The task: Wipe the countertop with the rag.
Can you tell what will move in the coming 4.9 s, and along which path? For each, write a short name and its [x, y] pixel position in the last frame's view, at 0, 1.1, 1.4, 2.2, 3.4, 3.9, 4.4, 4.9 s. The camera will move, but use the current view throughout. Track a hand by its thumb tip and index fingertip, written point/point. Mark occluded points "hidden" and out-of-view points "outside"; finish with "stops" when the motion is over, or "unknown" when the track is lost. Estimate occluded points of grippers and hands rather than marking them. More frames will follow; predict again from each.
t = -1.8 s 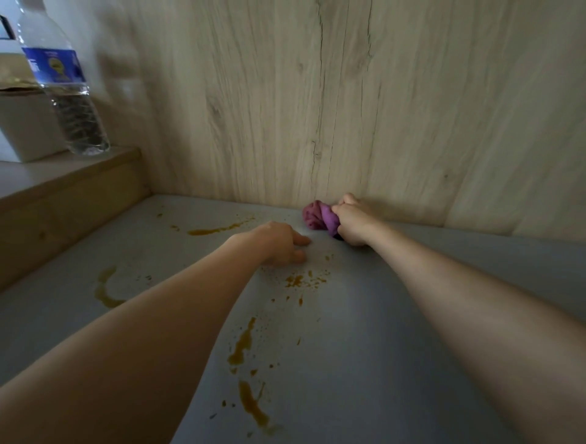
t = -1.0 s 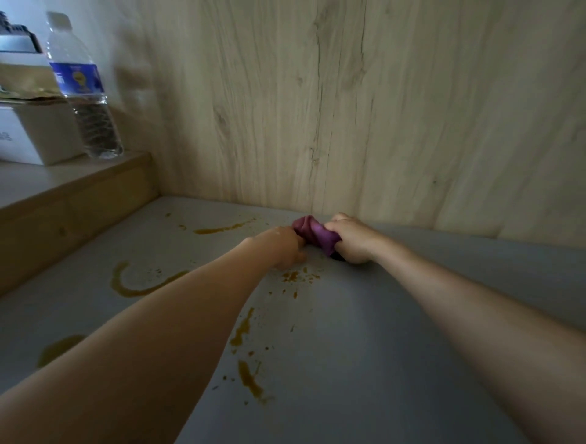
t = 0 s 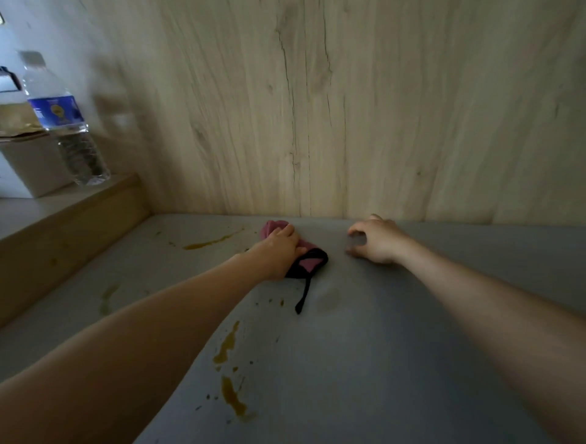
purple rag with black trim: [298, 252] [325, 230] [338, 230] [326, 275] [301, 310] [281, 364] [285, 375] [275, 395]
left hand: [293, 246]/[293, 229] [323, 227]/[321, 218] [338, 227]/[333, 218] [321, 271]/[324, 260] [282, 304]/[295, 294] [266, 353]/[285, 337] [272, 371]/[288, 347] [262, 399]/[278, 361]
right hand: [341, 249]/[347, 231] [341, 249]/[346, 231] [366, 244]/[371, 218] [357, 272]/[349, 259] [349, 321]/[335, 297] [336, 330]/[337, 304] [353, 369]/[336, 342] [341, 386]/[333, 350]

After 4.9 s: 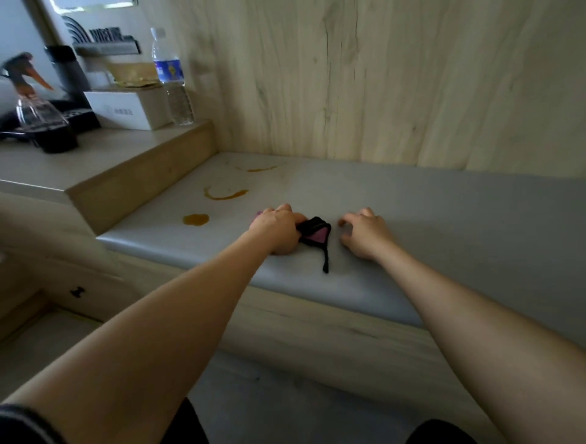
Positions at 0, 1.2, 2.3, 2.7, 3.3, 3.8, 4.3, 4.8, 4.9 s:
purple rag with black trim: [307, 232] [321, 266] [301, 184] [311, 166] [287, 156] [268, 156] [283, 158] [294, 159] [279, 157]
left hand: [301, 229]/[309, 219] [328, 255]/[321, 244] [294, 180]/[296, 179] [307, 163]/[303, 154] [278, 150]/[279, 148] [261, 150]/[263, 151] [276, 155]/[279, 155] [288, 154]/[290, 154] [270, 153]/[271, 154]
right hand: [341, 232]/[339, 220] [344, 230]/[336, 222] [325, 187]/[319, 186] [324, 178]/[319, 177] [324, 171]/[322, 170] [324, 172]/[322, 169] [326, 172]/[326, 167] stops

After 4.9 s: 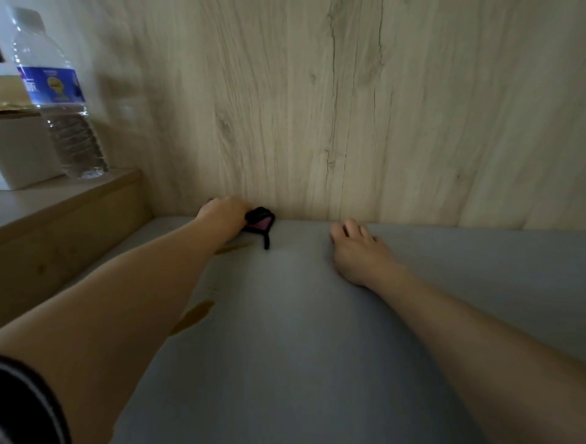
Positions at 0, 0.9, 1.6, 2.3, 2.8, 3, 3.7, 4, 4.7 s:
purple rag with black trim: [255, 221] [299, 258] [244, 251] [264, 219] [249, 218] [250, 217] [179, 216] [164, 221] [147, 235]
left hand: [240, 216]/[241, 216] [284, 247]/[309, 236] [222, 210]/[231, 208] [126, 239]/[143, 230] [128, 241]/[146, 235] [130, 241]/[148, 236] [130, 243]/[150, 235] [130, 244]/[150, 236] [104, 253]/[128, 248]
right hand: [342, 245]/[335, 233] [344, 245]/[337, 236] [261, 252]/[251, 244] [267, 231]/[267, 213] [257, 229]/[248, 220] [257, 224]/[247, 218] [192, 221]/[180, 216] [178, 219]/[156, 215] [148, 242]/[124, 238]

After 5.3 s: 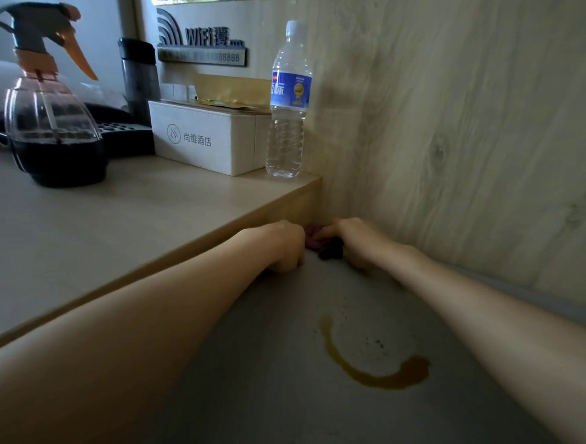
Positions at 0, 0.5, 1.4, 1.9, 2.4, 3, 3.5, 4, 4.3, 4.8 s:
purple rag with black trim: [324, 242] [344, 256] [363, 254] [393, 258] [417, 280] [380, 264] [405, 270] [448, 288] [447, 346] [454, 363]
left hand: [293, 259]/[295, 258] [292, 258]/[298, 254] [287, 259]/[289, 258] [283, 265]/[290, 260] [360, 285]/[377, 278] [360, 291]/[374, 283] [359, 287]/[375, 283] [366, 288]/[384, 274] [370, 314]/[381, 305] [371, 315]/[382, 306]
right hand: [334, 246]/[308, 235] [359, 259]/[330, 246] [382, 259]/[353, 240] [411, 272]/[382, 248] [426, 291]/[398, 268] [374, 266]/[376, 257] [415, 281]/[396, 268] [470, 298]/[433, 277] [485, 360]/[425, 320] [503, 376]/[433, 331]

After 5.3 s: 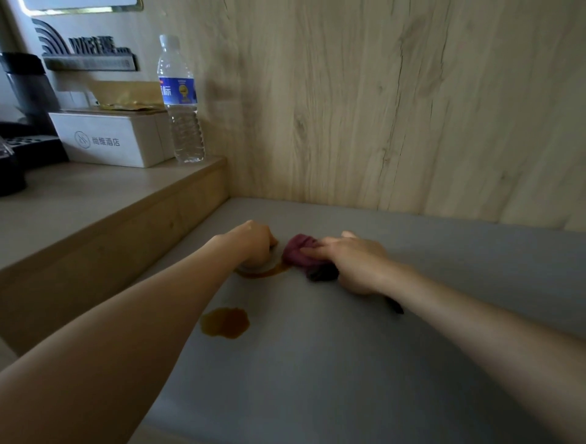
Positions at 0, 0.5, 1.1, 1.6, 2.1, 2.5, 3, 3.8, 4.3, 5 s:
purple rag with black trim: [309, 256] [314, 241] [318, 247] [326, 269] [312, 301] [306, 286] [231, 302] [238, 294] [283, 269] [291, 265]
left hand: [262, 243]/[274, 238] [254, 252]/[269, 242] [258, 290]/[266, 280] [271, 319]/[266, 305] [262, 324]/[255, 305] [203, 328]/[187, 297] [163, 322]/[163, 288] [172, 317]/[169, 293] [201, 310]/[203, 283] [325, 281]/[312, 257]
right hand: [331, 260]/[296, 244] [336, 246]/[306, 230] [344, 259]/[311, 237] [350, 281]/[314, 258] [338, 307]/[300, 281] [334, 299]/[300, 270] [258, 317]/[224, 284] [235, 315]/[239, 281] [278, 290]/[285, 260] [365, 278]/[353, 269]

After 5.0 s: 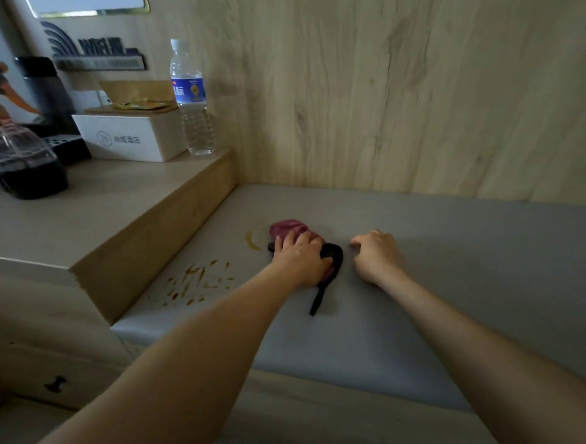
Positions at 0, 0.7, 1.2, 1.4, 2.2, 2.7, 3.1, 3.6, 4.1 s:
purple rag with black trim: [300, 242] [298, 218] [283, 218] [284, 225] [261, 216] [249, 207] [231, 242] [241, 227] [266, 227]
left hand: [330, 254]/[317, 235] [329, 231]/[316, 213] [311, 227]/[297, 210] [307, 234]/[296, 216] [281, 219]/[267, 205] [259, 206]/[243, 193] [236, 237]/[223, 224] [271, 232]/[256, 218] [293, 233]/[279, 217]
right hand: [362, 249]/[352, 243] [347, 248]/[344, 237] [338, 239]/[330, 227] [331, 233]/[326, 221] [309, 228]/[308, 216] [304, 224]/[299, 219] [310, 241]/[307, 227] [316, 254]/[325, 244] [334, 257]/[337, 248]

